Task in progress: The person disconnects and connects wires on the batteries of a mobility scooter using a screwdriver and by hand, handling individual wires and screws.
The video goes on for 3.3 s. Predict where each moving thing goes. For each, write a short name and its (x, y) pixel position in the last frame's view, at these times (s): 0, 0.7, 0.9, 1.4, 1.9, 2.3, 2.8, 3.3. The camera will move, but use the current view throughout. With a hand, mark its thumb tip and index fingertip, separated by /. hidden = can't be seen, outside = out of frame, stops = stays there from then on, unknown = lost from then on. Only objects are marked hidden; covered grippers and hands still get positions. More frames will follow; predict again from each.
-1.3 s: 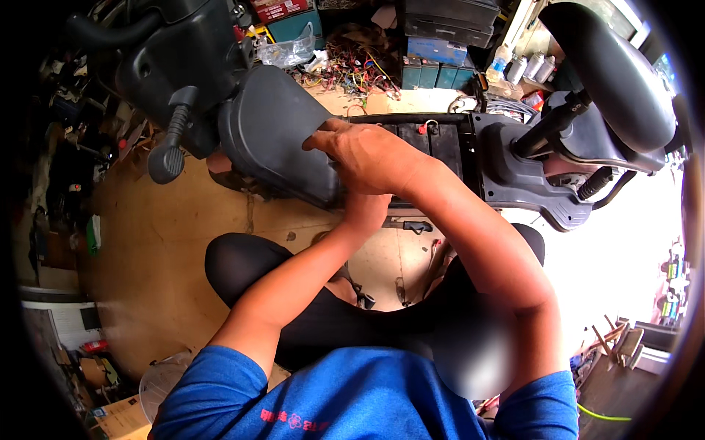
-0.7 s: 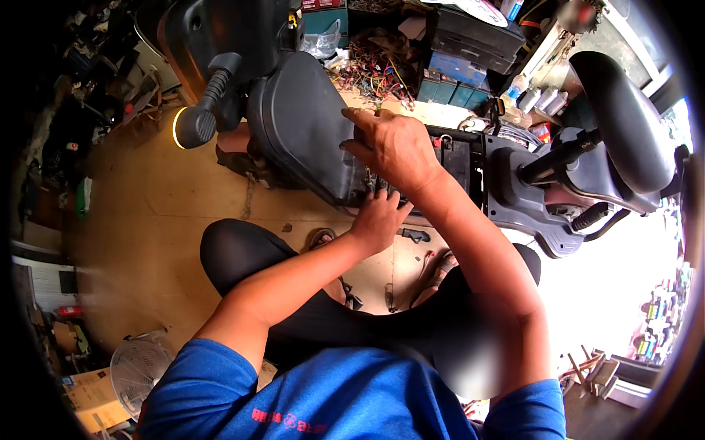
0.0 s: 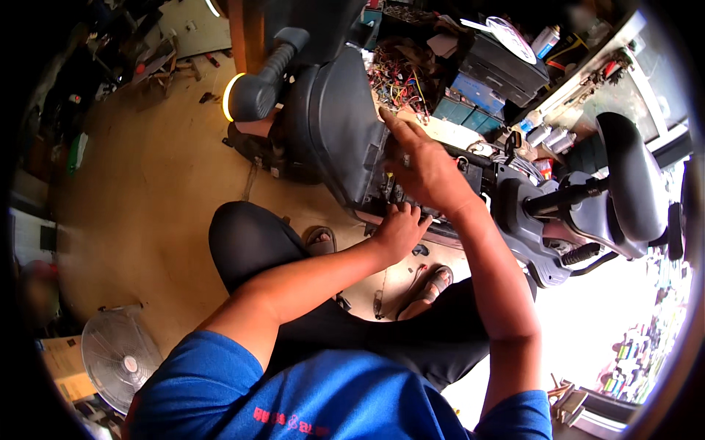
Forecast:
screwdriver with dark red handle: (392, 165) (391, 169) (405, 172) (402, 160) (399, 149) (435, 126) (503, 141) (502, 147)
left hand: (413, 229)/(420, 217) (412, 227)/(414, 215) (409, 214)/(402, 200) (415, 143)/(413, 138) (414, 150)/(408, 140) (431, 119)/(428, 106) (373, 186)/(385, 177) (370, 201)/(380, 182)
right hand: (388, 159)/(384, 122) (390, 158)/(391, 133) (402, 162)/(405, 137) (400, 154)/(402, 130) (397, 150)/(415, 124) (430, 157)/(428, 150) (495, 159)/(484, 156) (495, 162)/(482, 162)

